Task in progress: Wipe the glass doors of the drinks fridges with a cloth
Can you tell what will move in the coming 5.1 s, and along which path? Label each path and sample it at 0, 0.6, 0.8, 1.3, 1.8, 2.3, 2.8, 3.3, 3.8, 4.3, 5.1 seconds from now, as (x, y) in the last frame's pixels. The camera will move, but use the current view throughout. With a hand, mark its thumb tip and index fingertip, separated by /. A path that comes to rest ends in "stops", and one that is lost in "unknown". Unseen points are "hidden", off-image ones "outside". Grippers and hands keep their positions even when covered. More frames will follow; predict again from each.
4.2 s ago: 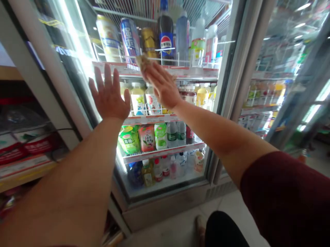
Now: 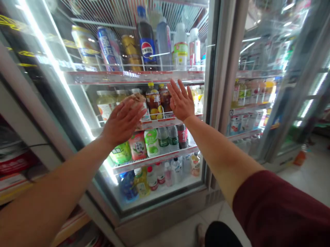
crumpled beige cleaning cloth: (136, 103) (111, 81) (147, 103) (137, 94) (75, 41) (82, 32) (119, 67) (81, 109) (153, 128) (162, 107) (116, 153)
left hand: (138, 119)/(143, 106) (130, 102)/(123, 80) (143, 115)/(152, 107) (141, 111)/(148, 100) (116, 74)/(94, 42) (105, 59)/(84, 23) (136, 94)/(129, 70) (104, 122)/(90, 106) (150, 135)/(154, 123) (167, 123)/(169, 109) (122, 159)/(119, 147)
right hand: (174, 98)/(165, 82) (174, 99)/(166, 82) (174, 99)/(166, 82) (174, 99)/(166, 82) (174, 99)/(166, 84) (193, 97)/(195, 82) (194, 97)/(193, 83) stops

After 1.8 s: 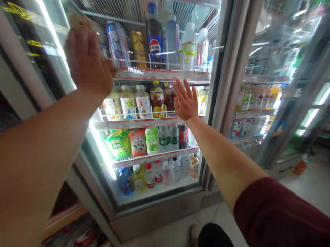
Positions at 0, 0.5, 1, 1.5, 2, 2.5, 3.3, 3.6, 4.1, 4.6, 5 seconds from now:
crumpled beige cleaning cloth: (85, 34) (92, 25) (126, 63) (86, 102) (155, 127) (165, 106) (117, 148) (98, 139) (155, 147) (173, 130) (161, 130)
left hand: (123, 69)/(104, 37) (113, 54)/(95, 17) (140, 91)/(136, 67) (107, 117)/(95, 100) (151, 133)/(156, 121) (169, 123)/(172, 108) (122, 155)/(120, 142) (115, 151)/(106, 138) (149, 151)/(157, 140) (172, 142)/(179, 131) (165, 141)/(168, 129)
right hand: (178, 99)/(171, 83) (198, 98)/(200, 83) (198, 98)/(198, 84) stops

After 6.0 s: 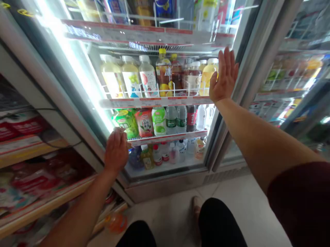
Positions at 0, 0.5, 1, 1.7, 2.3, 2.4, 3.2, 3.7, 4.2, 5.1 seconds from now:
crumpled beige cleaning cloth: (120, 134) (122, 110) (136, 68) (184, 82) (149, 83) (153, 103) (122, 101) (123, 107) (116, 104) (144, 94)
left hand: (126, 139)/(124, 127) (134, 122)/(132, 108) (151, 96)/(144, 77) (181, 100)/(192, 86) (155, 101)/(156, 85) (154, 112)/(157, 101) (126, 110)/(123, 93) (131, 121)/(135, 109) (126, 118)/(125, 102) (148, 107)/(153, 93)

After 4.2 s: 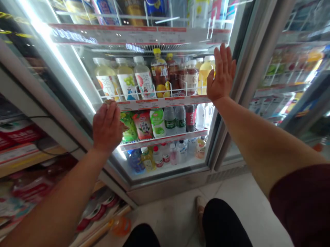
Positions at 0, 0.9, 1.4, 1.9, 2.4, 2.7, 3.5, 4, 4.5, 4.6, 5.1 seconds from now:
crumpled beige cleaning cloth: (111, 108) (139, 97) (162, 92) (158, 62) (151, 45) (145, 38) (184, 26) (135, 54) (131, 4) (133, 2) (128, 33)
left hand: (123, 122)/(120, 106) (145, 110)/(149, 95) (161, 105)/(170, 96) (159, 77)/(167, 54) (156, 66)/(154, 36) (148, 50)/(133, 12) (136, 47)/(115, 14) (129, 63)/(110, 25) (126, 63)/(112, 27) (126, 63)/(111, 28) (144, 78)/(128, 41)
right hand: (211, 73)/(213, 51) (211, 72)/(212, 50) (210, 71)/(211, 49) (209, 72)/(211, 49) (197, 76)/(198, 49) (149, 92)/(126, 59) (185, 55)/(176, 35) (152, 75)/(135, 66) (147, 44)/(125, 21) (151, 41)/(132, 16) (144, 64)/(123, 34)

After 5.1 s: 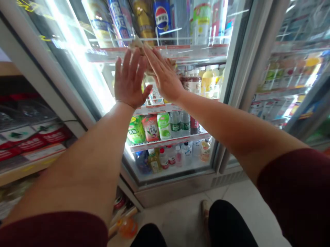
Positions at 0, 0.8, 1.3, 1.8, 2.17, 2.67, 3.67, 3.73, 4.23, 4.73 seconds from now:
crumpled beige cleaning cloth: (144, 54) (146, 85) (156, 82) (134, 63) (152, 73) (141, 85) (141, 84) (137, 80) (144, 91) (119, 96)
left hand: (155, 87)/(143, 58) (156, 96)/(153, 84) (156, 89)/(160, 79) (147, 78)/(142, 58) (161, 93)/(158, 73) (142, 92)/(134, 75) (145, 97)/(142, 80) (140, 93)/(136, 76) (144, 101)/(150, 93) (128, 110)/(127, 97)
right hand: (156, 76)/(140, 54) (198, 81)/(197, 64) stops

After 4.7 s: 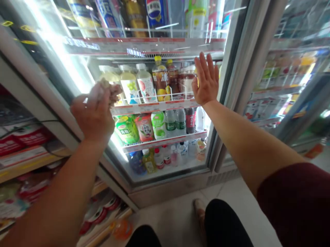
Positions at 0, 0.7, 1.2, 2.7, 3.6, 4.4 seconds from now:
crumpled beige cleaning cloth: (106, 93) (154, 119) (128, 115) (122, 95) (118, 92) (125, 92)
left hand: (116, 110)/(115, 95) (146, 122)/(153, 115) (127, 119)/(127, 109) (124, 111)/(128, 97) (126, 108)/(127, 96) (130, 105)/(135, 95)

